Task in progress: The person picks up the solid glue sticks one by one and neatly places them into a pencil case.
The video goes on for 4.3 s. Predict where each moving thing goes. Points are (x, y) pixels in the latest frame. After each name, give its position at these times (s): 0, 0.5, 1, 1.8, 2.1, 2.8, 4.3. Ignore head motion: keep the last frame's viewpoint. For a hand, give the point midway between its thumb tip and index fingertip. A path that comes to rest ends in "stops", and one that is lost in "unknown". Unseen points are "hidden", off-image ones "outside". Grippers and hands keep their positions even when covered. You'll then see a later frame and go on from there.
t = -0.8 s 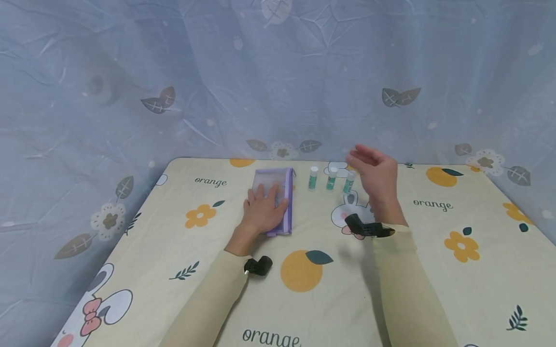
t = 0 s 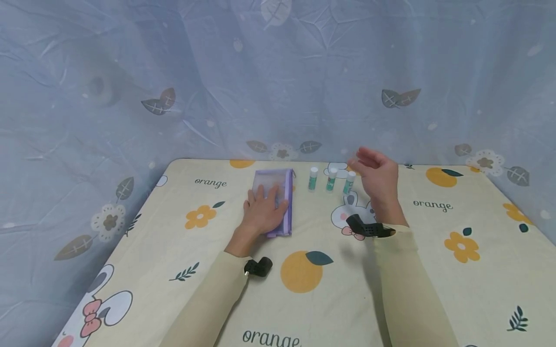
green glue stick with white cap: (349, 182) (349, 182) (349, 182) (349, 182) (350, 182) (350, 181) (354, 169)
right hand: (354, 153) (354, 161) (353, 169) (349, 178) (349, 178) (351, 175) (353, 163)

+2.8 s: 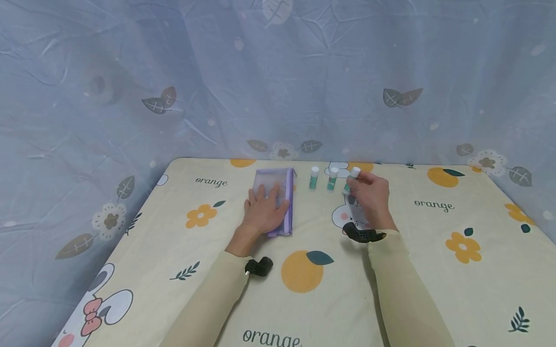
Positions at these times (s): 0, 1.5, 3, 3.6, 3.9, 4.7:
green glue stick with white cap: (351, 180) (356, 169) (356, 157) (355, 157) (353, 157) (339, 160)
right hand: (352, 175) (354, 163) (355, 152) (353, 151) (352, 151) (337, 155)

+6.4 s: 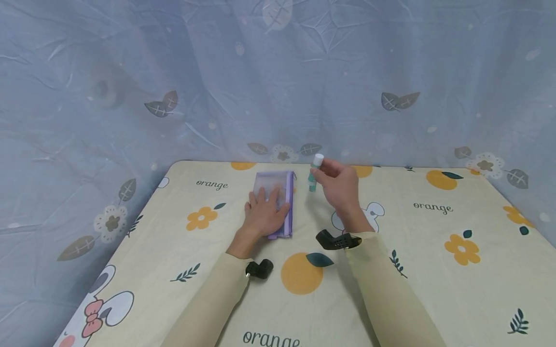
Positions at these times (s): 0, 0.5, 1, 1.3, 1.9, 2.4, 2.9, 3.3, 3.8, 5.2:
green glue stick with white cap: (315, 168) (312, 169) (309, 173) (307, 177) (301, 187) (299, 194) (298, 195) (296, 197) (293, 199) (284, 201)
right hand: (313, 165) (310, 165) (307, 170) (304, 174) (299, 185) (297, 190) (297, 190) (296, 190) (291, 196) (289, 199)

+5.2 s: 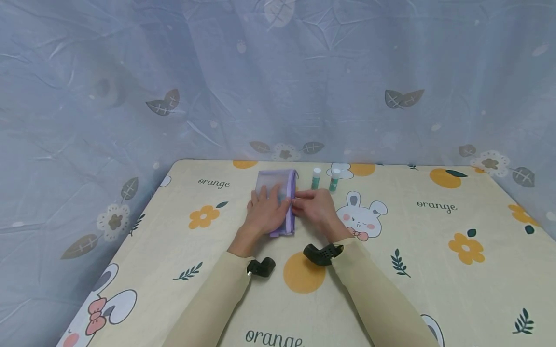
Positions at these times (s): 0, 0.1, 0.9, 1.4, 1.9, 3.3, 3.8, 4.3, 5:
right hand: (291, 197) (291, 197) (293, 194) (296, 186) (296, 179) (315, 163) (325, 158) (335, 155) (345, 153)

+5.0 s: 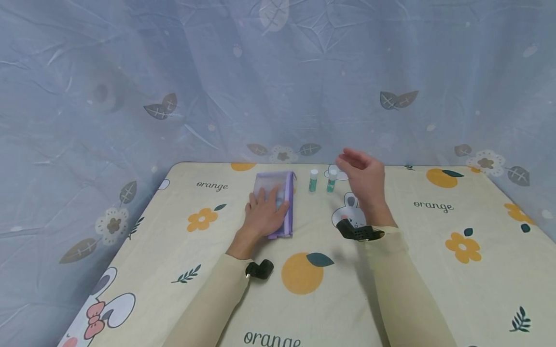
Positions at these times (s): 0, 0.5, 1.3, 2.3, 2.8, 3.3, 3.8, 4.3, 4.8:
right hand: (341, 154) (343, 155) (339, 162) (333, 170) (331, 173) stops

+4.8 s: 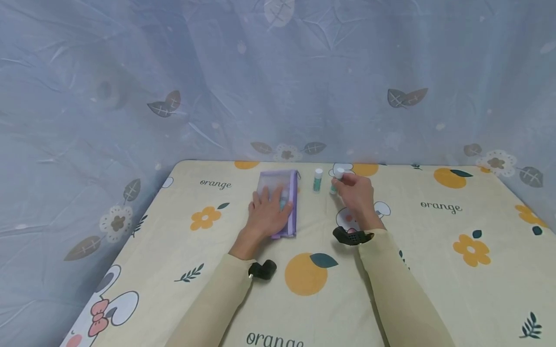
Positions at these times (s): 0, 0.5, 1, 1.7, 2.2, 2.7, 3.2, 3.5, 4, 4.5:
green glue stick with white cap: (336, 181) (338, 179) (341, 172) (343, 167) (343, 163) (343, 161) (343, 160) (342, 160) (339, 161) (331, 164)
right hand: (336, 177) (337, 174) (338, 169) (340, 164) (339, 161) (339, 158) (339, 157) (338, 157) (335, 158) (328, 160)

